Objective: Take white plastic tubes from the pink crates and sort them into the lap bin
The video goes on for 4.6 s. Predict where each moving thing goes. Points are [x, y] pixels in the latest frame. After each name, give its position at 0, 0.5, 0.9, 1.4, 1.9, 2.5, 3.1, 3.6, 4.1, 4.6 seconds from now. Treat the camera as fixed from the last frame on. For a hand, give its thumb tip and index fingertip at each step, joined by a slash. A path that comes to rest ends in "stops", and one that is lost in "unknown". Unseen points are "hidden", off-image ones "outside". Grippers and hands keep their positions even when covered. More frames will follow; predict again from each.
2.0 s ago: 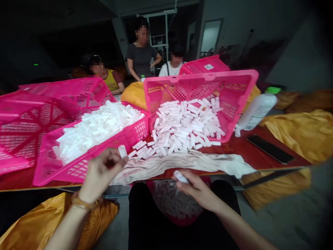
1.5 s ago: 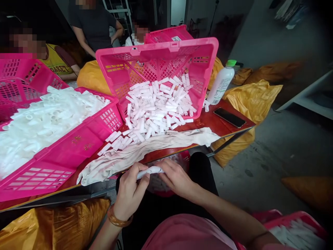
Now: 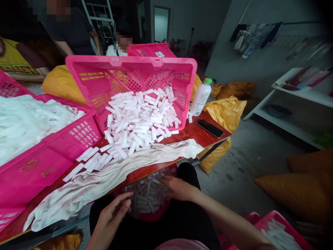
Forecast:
white plastic tube: hidden hidden [172, 145] [142, 185] [145, 200] [148, 205] [149, 208] [156, 220] [155, 214] hidden
translucent white tube cap: hidden hidden hidden [108, 189] [137, 202] [136, 203] [140, 207] [145, 211] [146, 206] hidden
left hand: [130, 201]/[133, 193] outside/[9, 155] [22, 143]/[7, 147] [104, 188]/[109, 187] [135, 199]/[138, 193] [132, 209]/[136, 205] [138, 214]/[144, 216] [144, 218]/[148, 217] [146, 214]/[150, 212] [129, 205]/[133, 195]
right hand: [163, 190]/[159, 181] [165, 137]/[167, 135] [175, 142]/[174, 141] [137, 188]/[137, 192] [143, 202]/[141, 201] [143, 213]/[140, 208] [144, 216]/[143, 213] [150, 214]/[153, 216] [151, 219]/[149, 217] [166, 183]/[165, 179]

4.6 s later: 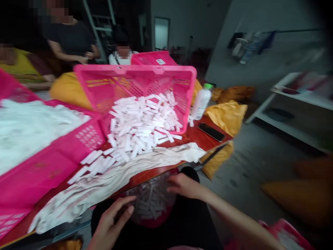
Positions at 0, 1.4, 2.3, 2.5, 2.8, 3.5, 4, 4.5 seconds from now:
white plastic tube: hidden [140, 188] [152, 198] [150, 206] [153, 204] [155, 214] [160, 226] [156, 211]
translucent white tube cap: hidden [131, 191] [144, 193] [141, 202] [143, 202] [147, 214] [149, 215] [149, 211]
left hand: [133, 207]/[137, 198] [134, 199]/[132, 199] [136, 202]/[137, 196] [135, 204]/[138, 203] [139, 205]/[140, 219] [150, 223]/[154, 220] [151, 225]/[153, 226] [151, 222]/[152, 213]
right hand: [169, 186]/[168, 182] [134, 196]/[132, 188] [148, 213]/[147, 214] [146, 220]/[144, 221] [151, 213]/[147, 212] [157, 223]/[154, 222] [155, 219]/[157, 222] [161, 216]/[155, 214]

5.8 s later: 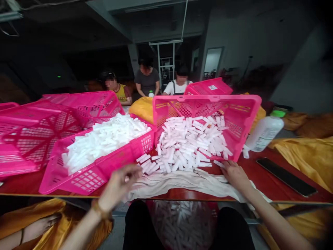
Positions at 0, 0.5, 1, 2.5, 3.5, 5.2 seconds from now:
white plastic tube: [219, 163] [229, 194] [193, 205] [194, 221] [193, 244] hidden
translucent white tube cap: hidden hidden [178, 196] [184, 215] [185, 237] hidden
left hand: [139, 171]/[142, 170] [131, 136]/[132, 134] [175, 196]/[175, 190] [185, 215]/[183, 230] [187, 246]/outside [116, 150]/[117, 149]
right hand: [222, 166]/[222, 163] [226, 199]/[221, 194] [187, 211]/[184, 211] [191, 226]/[190, 226] [193, 249]/outside [213, 169]/[210, 165]

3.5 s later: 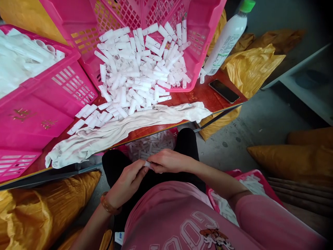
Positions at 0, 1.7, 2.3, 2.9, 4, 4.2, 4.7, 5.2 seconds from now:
white plastic tube: [164, 99] [164, 99] [151, 132] [153, 155] hidden hidden hidden hidden
translucent white tube cap: hidden hidden [87, 135] [143, 153] hidden hidden hidden hidden
left hand: [148, 168]/[150, 173] outside [90, 134]/[87, 128] [141, 156]/[141, 146] [123, 170]/[126, 166] [113, 168]/[118, 162] outside outside
right hand: [153, 167]/[154, 169] [171, 102]/[168, 100] [151, 128]/[148, 131] [148, 161]/[146, 160] [142, 141]/[140, 141] [140, 102]/[139, 100] [138, 96]/[142, 97] [146, 138]/[146, 138]

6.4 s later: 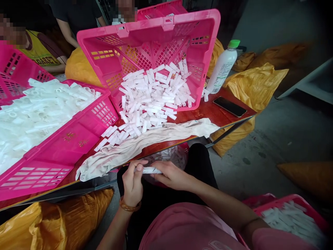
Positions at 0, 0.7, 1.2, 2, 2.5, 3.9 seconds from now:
translucent white tube cap: [146, 170] [147, 164] [148, 170] hidden hidden hidden
left hand: [144, 165]/[149, 163] [145, 166]/[146, 176] [148, 174]/[152, 183] [119, 182]/[124, 180] [21, 146]/[27, 139] [142, 165]/[145, 169]
right hand: [153, 176]/[150, 175] [155, 168]/[151, 165] [153, 176]/[150, 174] [148, 141]/[142, 140] [153, 121]/[152, 118] [151, 173]/[148, 171]

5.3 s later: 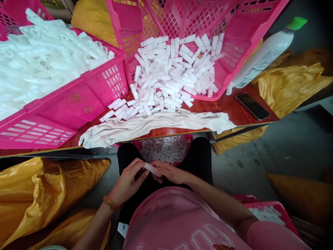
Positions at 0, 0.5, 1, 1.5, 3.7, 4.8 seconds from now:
white plastic tube: hidden hidden [145, 108] [162, 135] hidden hidden
left hand: [150, 175]/[153, 174] [124, 166]/[128, 163] [22, 121]/[31, 116] [30, 107]/[30, 98] [128, 164]/[132, 163] outside
right hand: [154, 173]/[151, 175] [151, 157]/[149, 154] [145, 110]/[149, 109] [158, 143]/[157, 141] [149, 156]/[149, 155] [159, 100]/[157, 97]

